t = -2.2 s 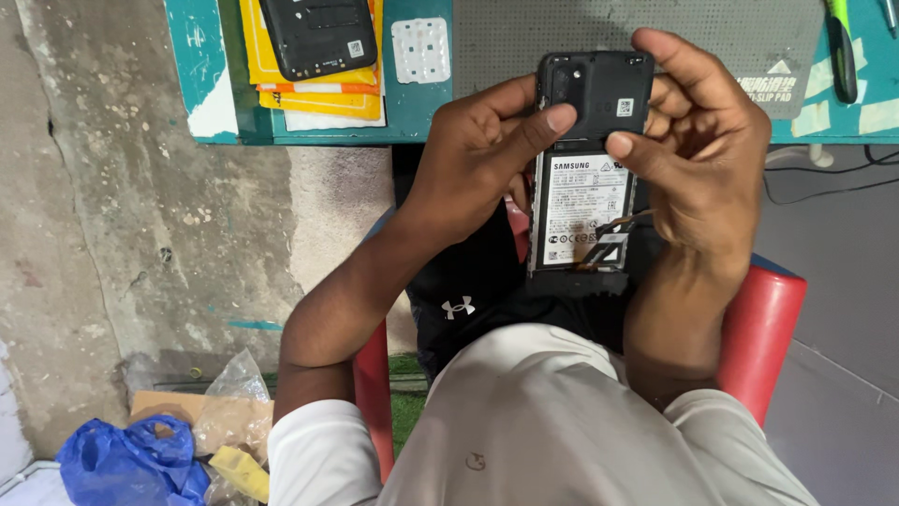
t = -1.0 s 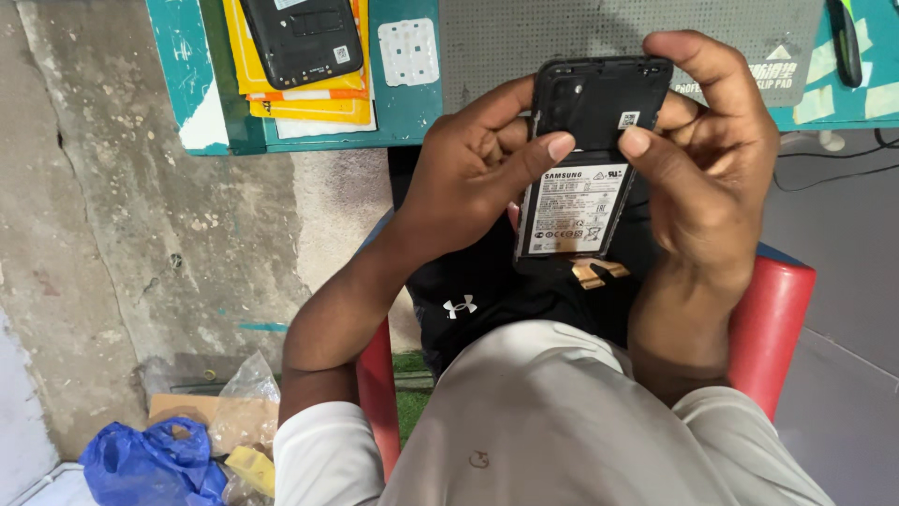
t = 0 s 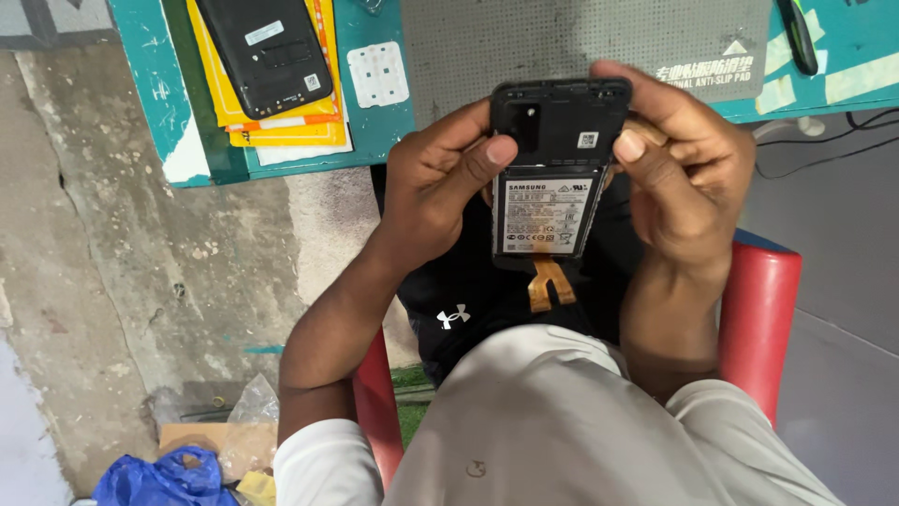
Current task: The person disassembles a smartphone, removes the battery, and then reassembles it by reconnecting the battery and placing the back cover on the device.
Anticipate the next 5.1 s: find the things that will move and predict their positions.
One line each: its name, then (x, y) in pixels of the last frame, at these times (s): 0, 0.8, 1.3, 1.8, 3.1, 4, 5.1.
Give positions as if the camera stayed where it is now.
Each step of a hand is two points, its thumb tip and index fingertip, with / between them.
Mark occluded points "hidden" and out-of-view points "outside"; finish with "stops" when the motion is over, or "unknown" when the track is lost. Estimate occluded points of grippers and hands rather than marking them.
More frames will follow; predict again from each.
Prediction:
opened black Samsung smartphone: (551, 183) (566, 187) (538, 120) (537, 111) (495, 87) (475, 80) (476, 85)
left hand: (503, 146)/(530, 114) (527, 170)/(544, 115) (484, 102)/(505, 59) (489, 103)/(500, 50) (509, 103)/(455, 13) (481, 85)/(443, 33) (483, 88)/(441, 43)
right hand: (625, 138)/(625, 73) (651, 137)/(639, 110) (587, 208)/(586, 100) (567, 181)/(569, 132) (573, 164)/(556, 121) (503, 184)/(588, 121) (509, 187)/(590, 119)

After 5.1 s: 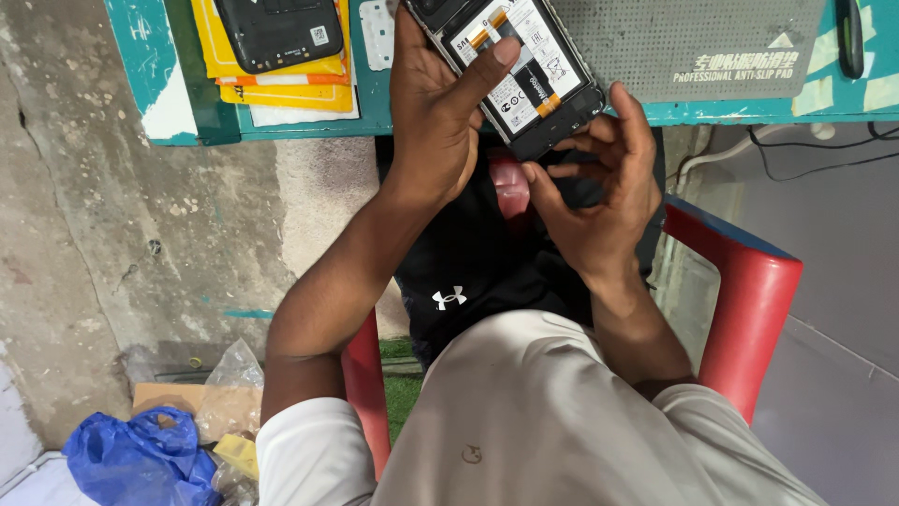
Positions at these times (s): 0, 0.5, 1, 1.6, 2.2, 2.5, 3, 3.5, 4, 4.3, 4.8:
opened black Samsung smartphone: (501, 49) (502, 48) (499, 48) (504, 49) outside (538, 74) outside outside outside outside (540, 8)
left hand: (510, 53)/outside (509, 53)/outside (508, 57)/(469, 3) (514, 62)/(479, 2) (554, 101)/outside (566, 162)/(516, 37) (560, 122)/outside (555, 104)/outside (555, 110)/outside (556, 120)/outside (546, 128)/outside
right hand: (524, 164)/(621, 96) (508, 160)/(604, 89) (510, 161)/(600, 87) (511, 150)/(608, 84) (533, 123)/(640, 36) (606, 159)/(634, 112) (633, 93)/(633, 61) (635, 72)/(628, 44) (629, 74)/(631, 52) (639, 72)/(634, 51) (638, 71)/(627, 52)

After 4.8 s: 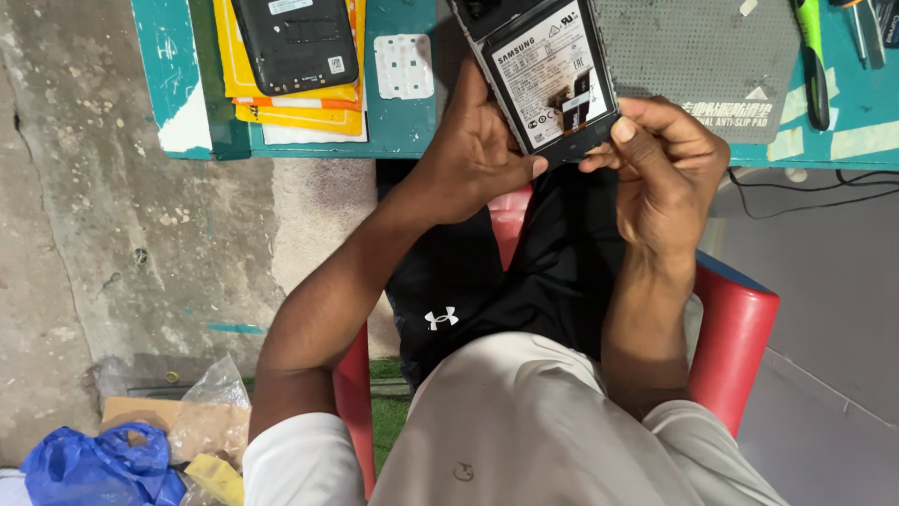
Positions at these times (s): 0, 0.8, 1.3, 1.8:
right hand: (623, 118)/(613, 101) (614, 129)/(610, 111) stops

